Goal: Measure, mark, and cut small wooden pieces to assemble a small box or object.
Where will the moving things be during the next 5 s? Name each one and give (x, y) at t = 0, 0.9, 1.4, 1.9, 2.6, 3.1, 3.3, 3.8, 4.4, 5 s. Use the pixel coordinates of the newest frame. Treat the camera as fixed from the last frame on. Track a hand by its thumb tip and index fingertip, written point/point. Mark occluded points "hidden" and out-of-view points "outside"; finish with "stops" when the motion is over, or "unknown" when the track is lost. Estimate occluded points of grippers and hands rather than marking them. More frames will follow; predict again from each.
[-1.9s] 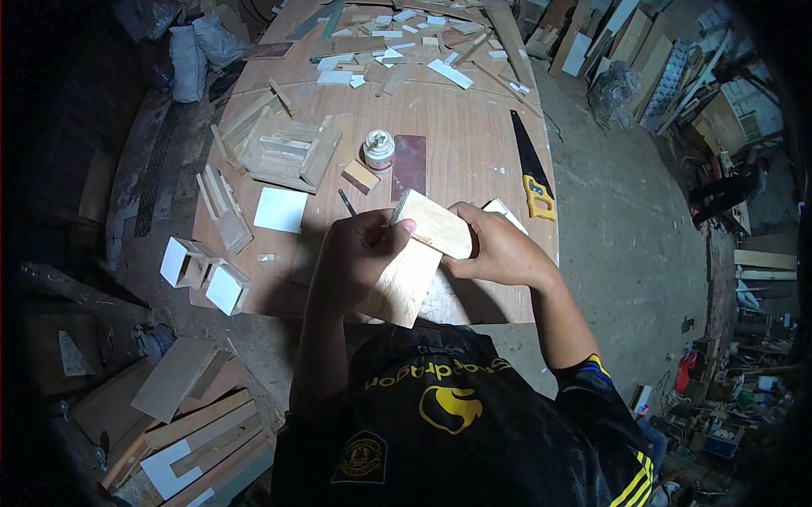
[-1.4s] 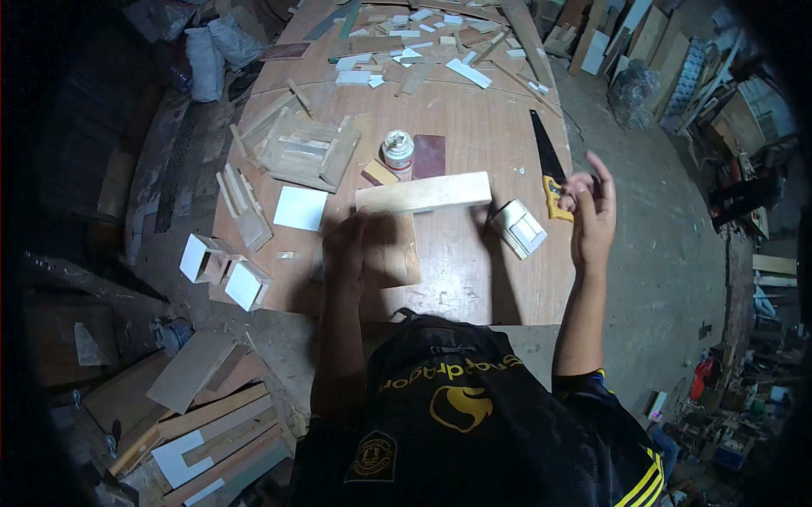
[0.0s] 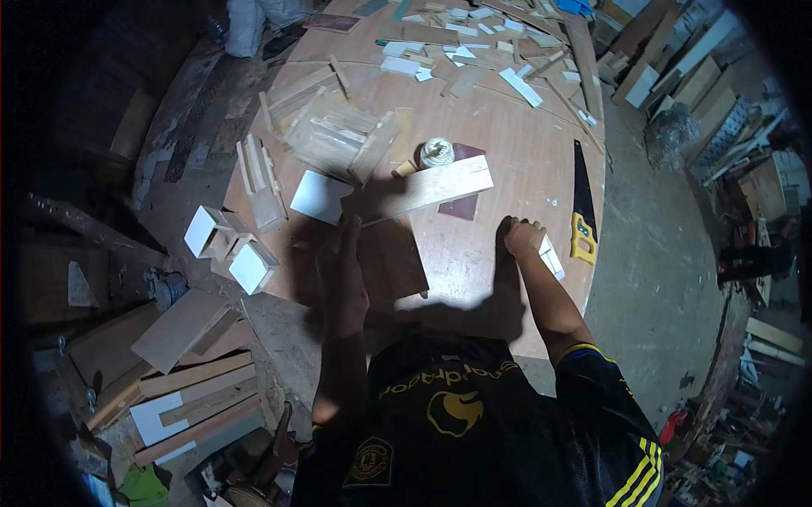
long wooden plank: (421, 189) (431, 236) (466, 258) (539, 296) (550, 282) (525, 263) (506, 271) (486, 280) (487, 284) (488, 287)
small white-faced wooden panel: (391, 260) (400, 282) (412, 287) (467, 292) (478, 257) (473, 239) (464, 260) (447, 275) stops
black pen: hidden (466, 273) (537, 263) (626, 291) (585, 306) (545, 280) (514, 286) (493, 295) (498, 296) (502, 296)
left hand: (351, 221)/(356, 214) (384, 247)/(382, 246) (429, 280)/(423, 266) (464, 347)/(487, 339) (462, 309)/(491, 307) (449, 292)/(477, 283) (445, 292)/(462, 273) (461, 296)/(461, 287) (464, 297)/(464, 292) (467, 301)/(468, 293)
right hand: (511, 232)/(516, 225) (478, 269)/(480, 268) (535, 272)/(530, 257) (608, 299)/(605, 304) (579, 307)/(543, 292) (514, 271)/(510, 271) (481, 277)/(486, 278) (464, 290)/(478, 294) (468, 291)/(480, 295) (469, 298)/(489, 305)

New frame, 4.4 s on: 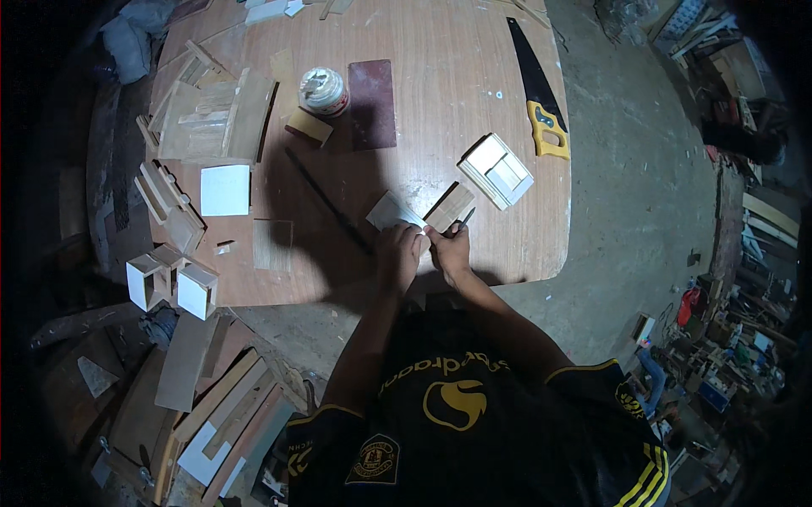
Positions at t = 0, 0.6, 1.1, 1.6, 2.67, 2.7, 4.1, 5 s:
black pen: (464, 221) (468, 220) (481, 216) (424, 196) (424, 201) (424, 201) (438, 206) (442, 224)
left hand: (420, 237)/(419, 231) (426, 240)/(424, 231) (424, 240)/(428, 230) (423, 236)/(399, 227) (414, 252)/(406, 249) (414, 250)/(403, 246) (420, 241)/(425, 226) (424, 241)/(427, 227)
right hand: (427, 225)/(444, 224) (430, 232)/(457, 233) (456, 225)/(468, 230) (426, 230)/(432, 209) (428, 228)/(436, 211) (427, 229)/(436, 211) (448, 220)/(455, 209) (451, 228)/(438, 218)

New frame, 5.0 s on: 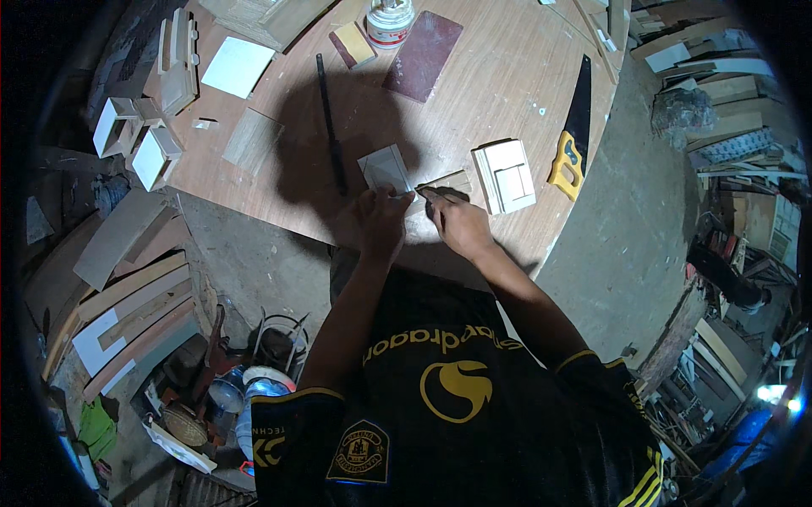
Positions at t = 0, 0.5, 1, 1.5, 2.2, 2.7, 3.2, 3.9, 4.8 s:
long wooden plank: (441, 189) (442, 187) (442, 187) (442, 188) (441, 188) (415, 202) (416, 197) (406, 173) (382, 165)
small white-faced wooden panel: (386, 172) (385, 173) (385, 172) (385, 173) (386, 172) (368, 166) stops
black pen: (429, 198) (427, 196) (428, 195) (427, 200) (430, 203) (448, 157) (422, 162) stops
left hand: (400, 209)/(410, 196) (400, 209)/(410, 197) (400, 210)/(409, 197) (399, 211)/(410, 197) (401, 210)/(408, 196) (374, 193)/(374, 179) (403, 216)/(395, 188) (368, 204)/(363, 167) (347, 189)/(343, 155)
right hand: (435, 206)/(427, 191) (434, 207)/(425, 192) (434, 207)/(424, 192) (436, 213)/(425, 195) (432, 214)/(426, 201) (458, 176)/(452, 156) (459, 163)/(455, 139) (536, 200)/(517, 201) (512, 196)/(494, 199)

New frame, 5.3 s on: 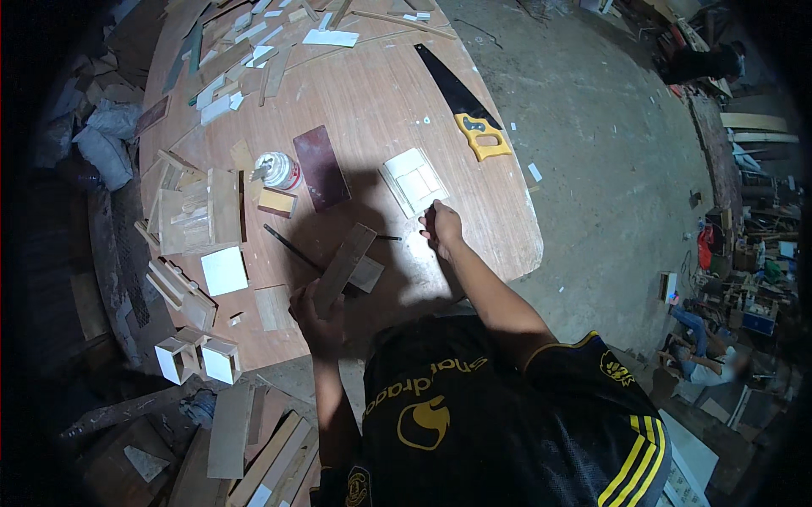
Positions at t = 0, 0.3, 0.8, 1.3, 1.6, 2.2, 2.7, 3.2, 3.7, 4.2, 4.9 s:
long wooden plank: (343, 266) (335, 269) (391, 247) (470, 230) (509, 218) (524, 206) (528, 196) (529, 196) (540, 193) stops
hand saw with yellow handle: (466, 106) (466, 106) (466, 106) (469, 103) (547, 107) (600, 173) (595, 167) (563, 165) (556, 166) stops
left hand: (339, 298)/(315, 281) (331, 298)/(307, 283) (378, 278)/(361, 253) (455, 259)/(442, 235) (490, 241)/(488, 215) (500, 215)/(500, 196) (500, 182)/(498, 166) (506, 180)/(503, 164) (512, 178)/(509, 160) (514, 180)/(510, 167) (517, 179)/(511, 166)
right hand: (435, 200)/(426, 210) (419, 198)/(413, 207) (482, 193)/(482, 175) (484, 149)/(483, 140) (554, 156)/(559, 153) (602, 211)/(604, 216) (597, 214)/(601, 216) (570, 212)/(577, 193) (561, 218)/(563, 198) (561, 222)/(564, 201) (561, 225)/(564, 201)

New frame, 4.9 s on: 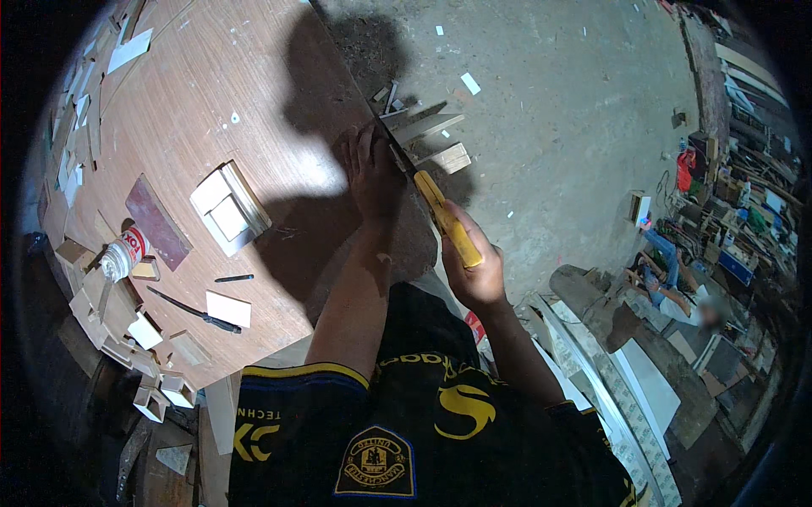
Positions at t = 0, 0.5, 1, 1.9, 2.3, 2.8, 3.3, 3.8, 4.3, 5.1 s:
hand saw with yellow handle: (412, 171) (406, 174) (407, 178) (419, 189) (412, 190) (445, 248) (448, 252) (454, 243) (460, 253) (464, 207)
left hand: (394, 148)/(382, 131) (396, 149)/(379, 129) (391, 152)/(373, 127) (386, 153)/(374, 130) (389, 154)/(371, 128) (386, 153)/(375, 136) (383, 152)/(374, 132) (395, 152)/(380, 143) (396, 149)/(383, 148) (386, 147)/(383, 137)
right hand: (445, 242)/(451, 204) (437, 247)/(441, 210) (432, 255)/(436, 216) (441, 266)/(447, 226) (443, 268)/(442, 227) (465, 326)/(474, 286) (473, 337)/(479, 290) (490, 333)/(493, 282) (493, 344)/(498, 293) (502, 303)/(511, 256)

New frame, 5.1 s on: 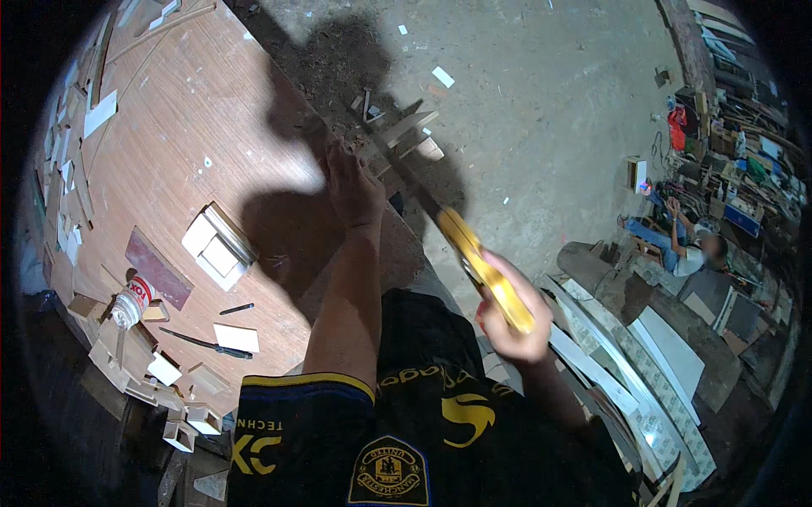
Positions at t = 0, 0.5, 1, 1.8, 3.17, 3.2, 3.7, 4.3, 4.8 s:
hand saw with yellow handle: (436, 212) (396, 185) (385, 186) (439, 243) (433, 232) (432, 232) (432, 224) (419, 214) (438, 224)
left hand: (362, 159)/(357, 150) (367, 158)/(359, 150) (378, 156)/(360, 151) (367, 153)/(347, 136) (348, 156)/(341, 152) (346, 156)/(337, 151) (370, 150)/(353, 154) (367, 151)/(352, 153) (366, 153)/(347, 145)
right hand: (489, 301)/(490, 254) (440, 253)/(436, 214) (423, 259)/(416, 217) (477, 333)/(475, 281) (477, 323)/(475, 267) (477, 324)/(475, 268) (481, 318)/(470, 262) (470, 306)/(461, 245) (482, 306)/(472, 248)

